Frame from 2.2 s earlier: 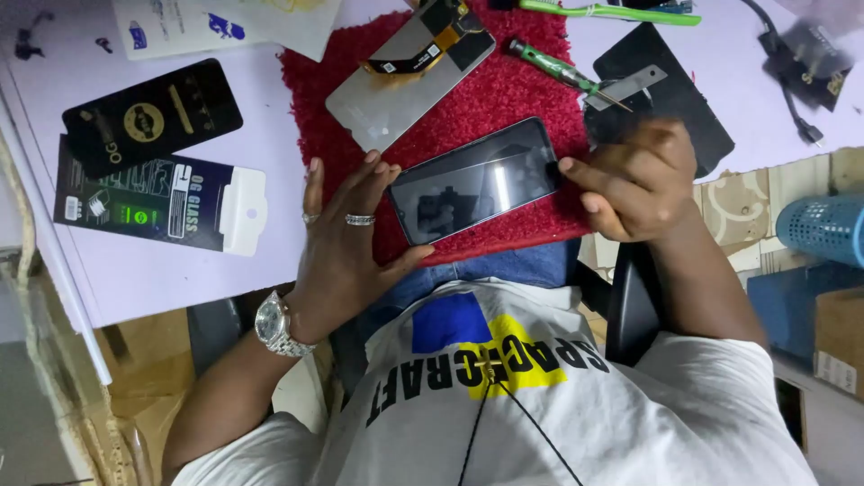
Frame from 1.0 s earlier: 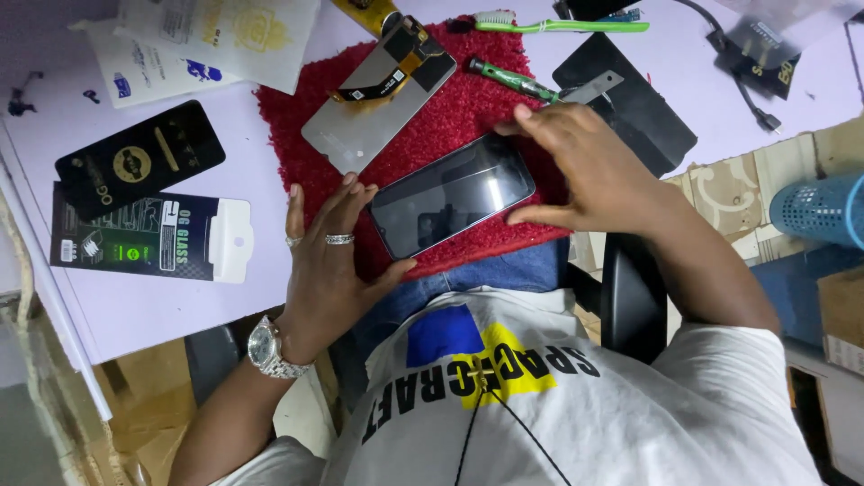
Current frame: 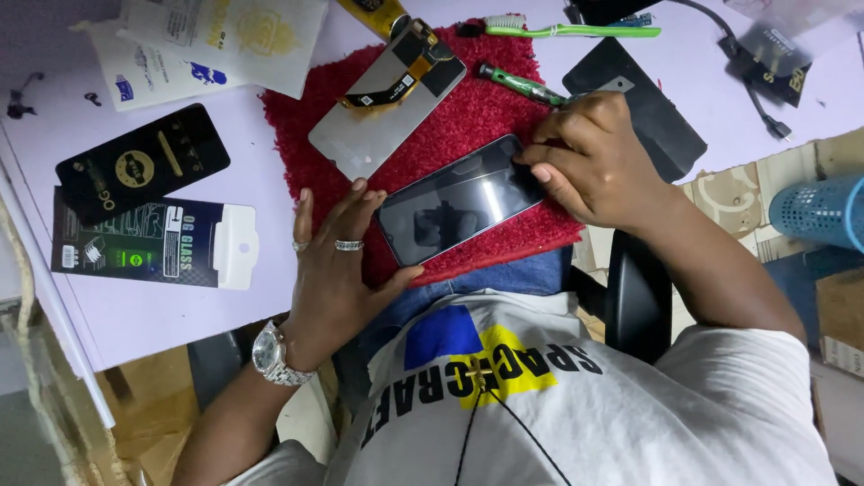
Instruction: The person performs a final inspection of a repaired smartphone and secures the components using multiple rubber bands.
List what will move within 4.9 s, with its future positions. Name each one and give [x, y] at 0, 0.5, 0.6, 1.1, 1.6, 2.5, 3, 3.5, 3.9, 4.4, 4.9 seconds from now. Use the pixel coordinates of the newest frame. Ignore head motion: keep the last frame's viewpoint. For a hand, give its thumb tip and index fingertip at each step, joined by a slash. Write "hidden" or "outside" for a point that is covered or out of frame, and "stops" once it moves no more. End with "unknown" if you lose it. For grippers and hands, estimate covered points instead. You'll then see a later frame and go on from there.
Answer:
left hand: [423, 269]/[378, 195] [423, 271]/[379, 194] [423, 269]/[377, 193] [423, 267]/[377, 194] [422, 267]/[379, 194] [422, 266]/[379, 197] [431, 272]/[381, 201] [432, 274]/[377, 201] [427, 271]/[377, 198] [431, 274]/[377, 200] [422, 283]/[326, 208]
right hand: [540, 169]/[520, 158] [526, 165]/[510, 146] [524, 165]/[506, 149] [509, 179]/[493, 155] [489, 197]/[472, 173] [480, 167]/[480, 160] [423, 187]/[434, 180] [419, 240]/[420, 221] [402, 244]/[411, 228] [404, 197]/[418, 182] [440, 258]/[408, 178]

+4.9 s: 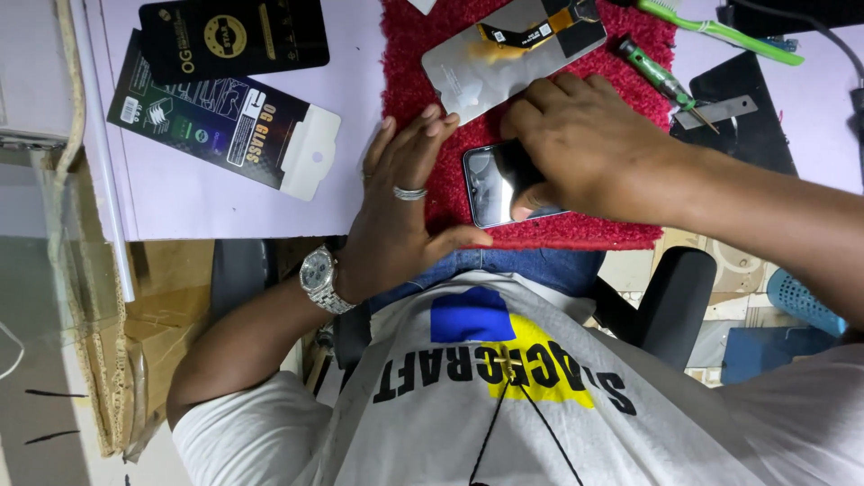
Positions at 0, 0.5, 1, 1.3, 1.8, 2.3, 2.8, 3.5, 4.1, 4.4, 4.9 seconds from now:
blue smartphone: [543, 180] [559, 164] [595, 81] [605, 81] [540, 128] [540, 153] [544, 161] [538, 160] stops
left hand: [497, 240]/[440, 130] [474, 211]/[444, 128] [541, 205]/[507, 122] [512, 204]/[517, 132] [521, 196]/[499, 146] [519, 220]/[497, 167] [522, 225]/[500, 175] [516, 221]/[481, 187] [514, 222]/[475, 201] [514, 221]/[475, 200] [515, 219]/[490, 189]
right hand: [515, 222]/[506, 130] [524, 197]/[538, 139] [651, 40]/outside [661, 45]/outside [626, 108]/[574, 67] [628, 123]/[630, 21] [646, 117]/[627, 49] [630, 109]/[625, 63] [630, 95]/[629, 69] [632, 96]/[631, 76] [645, 105]/[616, 54]

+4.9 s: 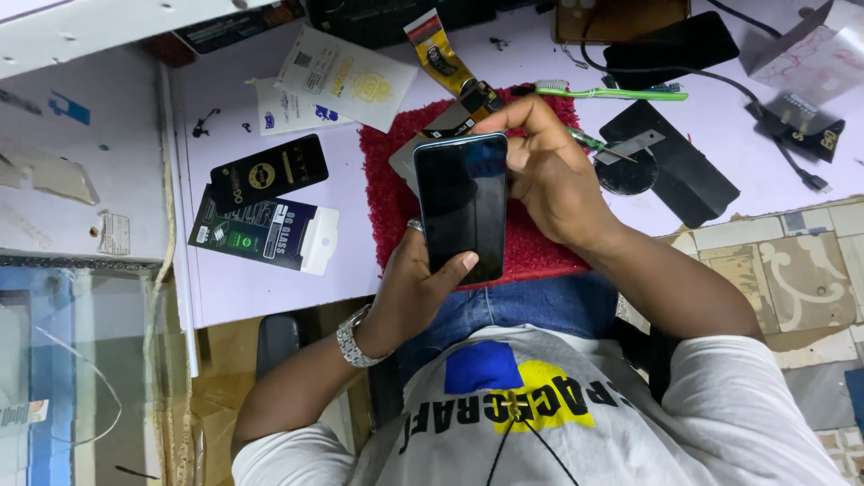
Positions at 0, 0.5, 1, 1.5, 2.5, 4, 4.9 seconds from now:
blue smartphone: [463, 209] [467, 211] [468, 215] [469, 213] [424, 182] [434, 181] [488, 191]
left hand: [468, 256]/[451, 239] [464, 260]/[445, 246] [466, 261]/[450, 248] [466, 257]/[448, 246] [438, 229]/[425, 195] [432, 228]/[427, 204] [401, 226]/[408, 216]
right hand: [508, 151]/[485, 125] [493, 162]/[485, 125] [497, 156]/[494, 133] [498, 160]/[493, 135] [501, 137]/[449, 118] [442, 189]/[432, 166] [456, 200]/[447, 158]

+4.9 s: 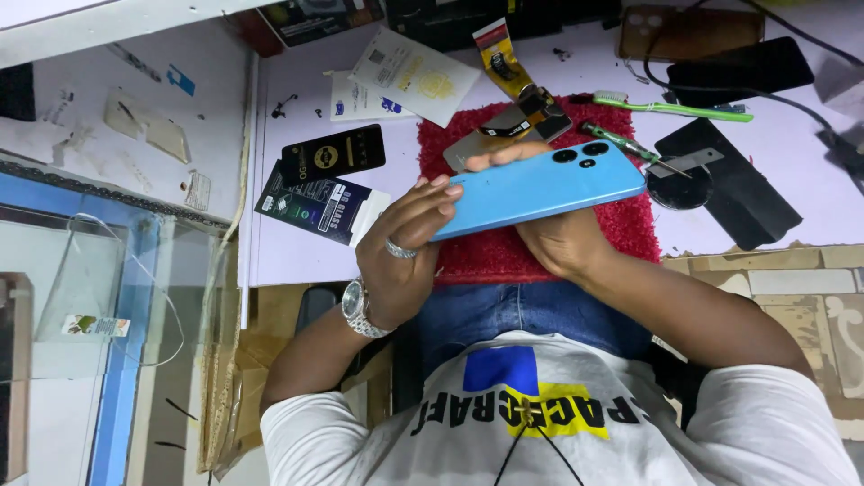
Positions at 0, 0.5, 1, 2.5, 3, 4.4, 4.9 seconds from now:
blue smartphone: [532, 189] [513, 185] [523, 183] [510, 220] [507, 221] [492, 240] [487, 238]
left hand: [447, 212]/[456, 201] [454, 240]/[465, 241] [476, 271]/[498, 260] [483, 259]/[475, 233] [468, 251]/[456, 240] [465, 246]/[439, 254] [464, 238]/[432, 256]
right hand: [500, 196]/[497, 157] [503, 237]/[493, 203] [506, 228]/[496, 208] [493, 251]/[503, 228] [490, 254]/[488, 235] [468, 262]/[470, 232] [465, 262]/[463, 241]

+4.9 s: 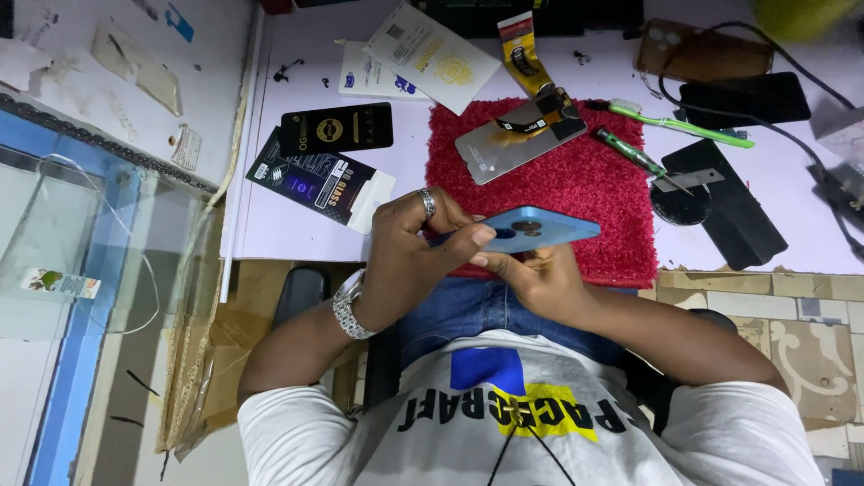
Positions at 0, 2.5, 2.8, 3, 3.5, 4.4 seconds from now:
blue smartphone: [516, 231] [497, 210] [503, 207] [496, 218] stops
pink and white cardboard box: [845, 124] [845, 124] [854, 126] [787, 126] [726, 147] [789, 147]
left hand: [490, 229]/[450, 244] [514, 262]/[504, 212] [536, 248]/[509, 216] [646, 237]/[670, 186] [816, 101]/[791, 107] [777, 154]/[778, 146]

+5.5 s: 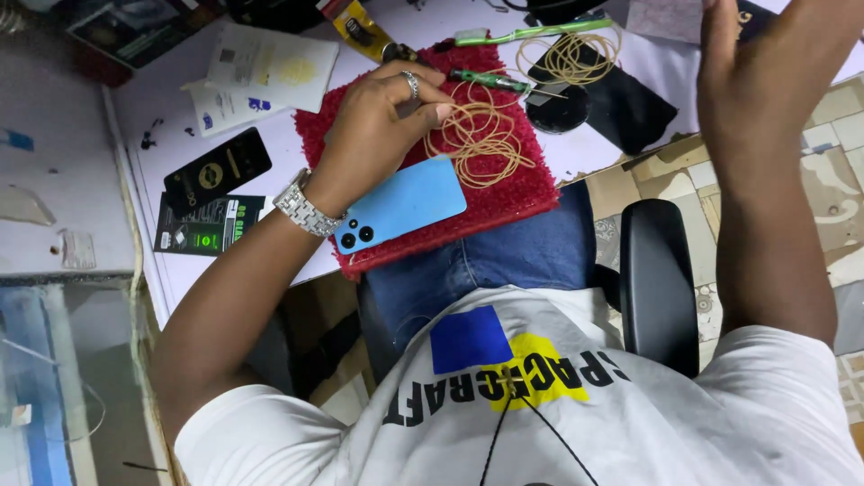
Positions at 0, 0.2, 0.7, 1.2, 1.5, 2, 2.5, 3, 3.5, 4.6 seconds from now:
blue smartphone: [398, 204] [398, 204] [398, 204] [395, 206] [401, 219] [390, 219] [382, 200] [365, 207] [353, 283] [391, 233]
bunch of tan rubber bands: [478, 138] [445, 151] stops
single tan rubber band: hidden hidden [445, 108] [464, 156] [451, 167] [444, 200] [419, 198] [433, 196] [450, 233] [451, 207]
left hand: [447, 107]/[450, 108] [447, 100]/[448, 102] [429, 117]/[421, 109] [457, 264]/[424, 171] [459, 251]/[428, 171] [450, 241]/[419, 167] [427, 220]/[398, 138] [425, 227]/[399, 167] [427, 292]/[378, 253] [436, 230]/[438, 173]

